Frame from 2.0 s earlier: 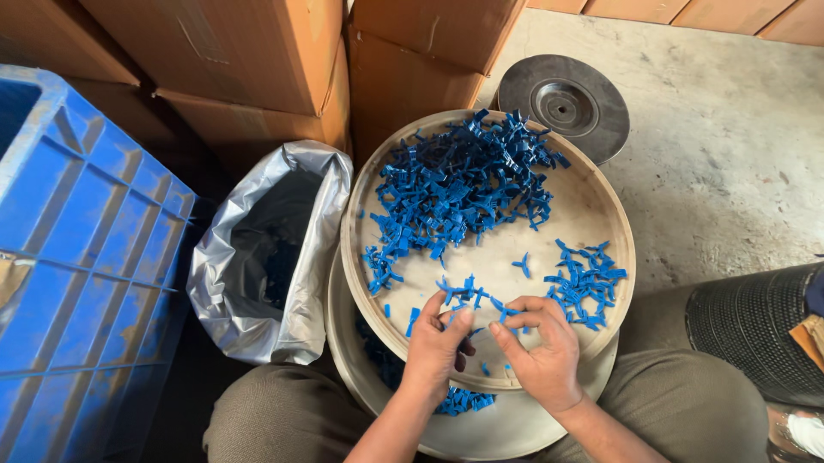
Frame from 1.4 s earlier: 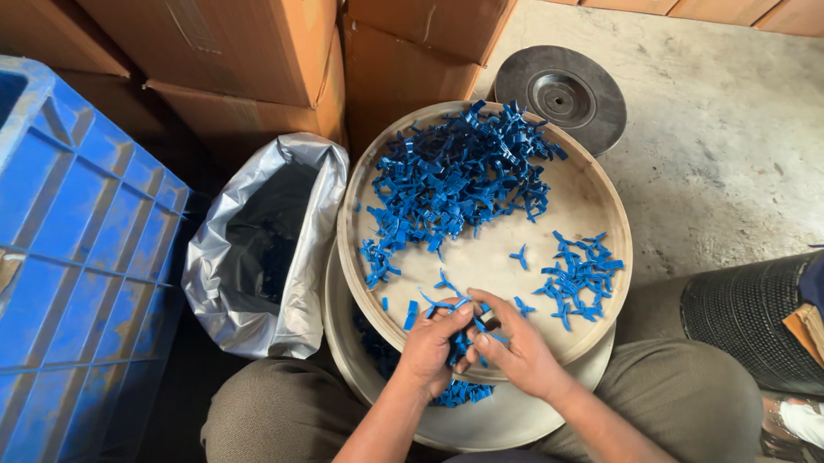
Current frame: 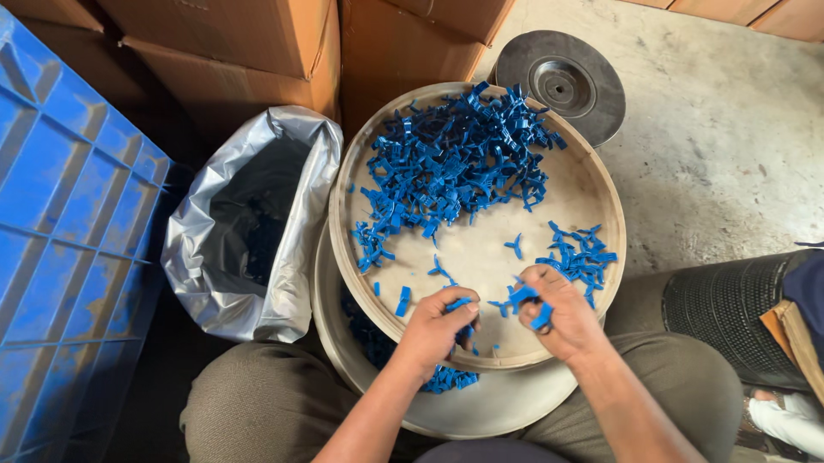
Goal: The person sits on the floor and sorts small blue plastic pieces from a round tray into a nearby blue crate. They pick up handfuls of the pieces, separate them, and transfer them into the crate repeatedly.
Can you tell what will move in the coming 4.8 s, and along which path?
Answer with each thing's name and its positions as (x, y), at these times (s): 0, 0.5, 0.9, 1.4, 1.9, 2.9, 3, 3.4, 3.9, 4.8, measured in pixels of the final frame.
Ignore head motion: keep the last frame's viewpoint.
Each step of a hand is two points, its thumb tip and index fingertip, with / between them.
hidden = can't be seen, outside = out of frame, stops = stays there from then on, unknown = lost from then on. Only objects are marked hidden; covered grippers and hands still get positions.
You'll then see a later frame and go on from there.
handful of blue plastic pieces: (463, 324) (425, 305) (426, 307) (444, 319) (424, 301) (356, 292) (355, 294) (202, 222) hidden hidden
left hand: (476, 307)/(481, 307) (421, 268)/(422, 277) (457, 303)/(441, 308) (472, 311)/(469, 317) (417, 274)/(419, 279) (334, 264)/(340, 260) (333, 264)/(337, 260) (147, 196)/(188, 202) (375, 254)/(344, 200) (456, 322)/(448, 291)
right hand: (528, 279)/(526, 282) (475, 294)/(482, 278) (440, 268)/(447, 267) (481, 276)/(481, 285) (527, 278)/(531, 271) (432, 330)/(428, 323) (469, 330)/(459, 320) (532, 314)/(538, 302) (521, 313)/(522, 302) (514, 331)/(508, 301)

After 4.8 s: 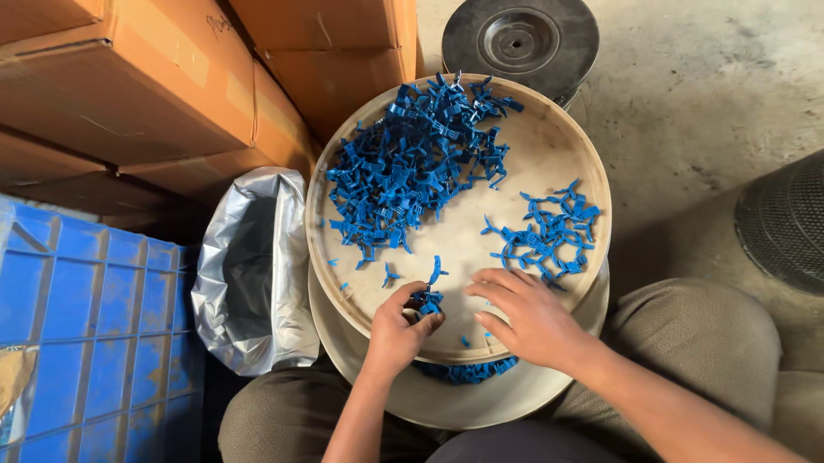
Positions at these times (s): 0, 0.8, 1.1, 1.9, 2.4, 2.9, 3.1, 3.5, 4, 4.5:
small bunch of blue plastic pieces: (424, 304) (404, 300) (404, 297) (421, 301) (441, 307) (453, 313) (409, 296) (390, 294) hidden hidden
left hand: (438, 319)/(427, 290) (413, 296)/(406, 286) (415, 297)/(409, 287) (432, 297)/(430, 294) (447, 298)/(437, 303) (442, 292)/(437, 303) (418, 281)/(416, 289) (385, 277)/(372, 271) (442, 307)/(437, 324) (409, 289)/(406, 303)
right hand: (480, 319)/(469, 291) (453, 310)/(442, 295) (461, 301)/(458, 295) (451, 297)/(451, 288) (459, 306)/(466, 307) (446, 320)/(458, 313) (476, 289)/(495, 278) (463, 322)/(461, 302) (450, 348)/(440, 337) (494, 318)/(491, 308)

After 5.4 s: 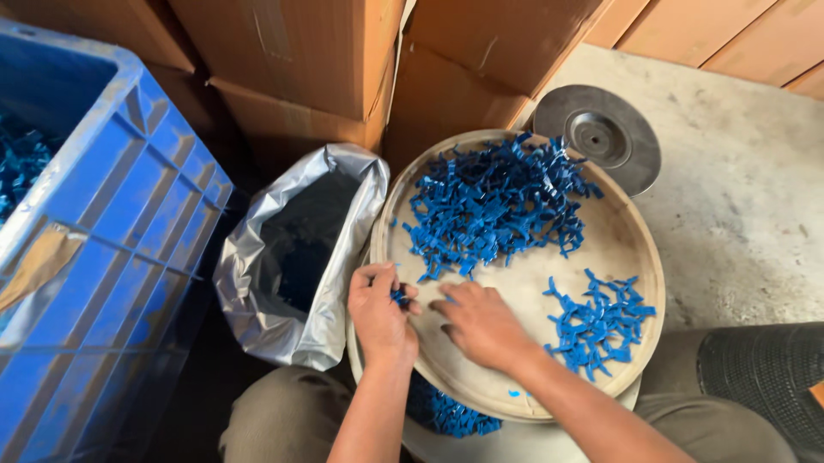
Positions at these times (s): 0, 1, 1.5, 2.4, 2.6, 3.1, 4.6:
left hand: (388, 264)/(385, 269) (432, 273)/(427, 272) (496, 316)/(487, 330) (460, 305)/(458, 292) (467, 307)/(468, 306) (481, 310)/(475, 311) (467, 292)/(463, 299)
right hand: (450, 331)/(442, 310) (480, 332)/(476, 321) (505, 367)/(504, 348) (556, 310)/(551, 288) (568, 311)/(569, 300) (549, 307)/(548, 298) (548, 307)/(543, 302)

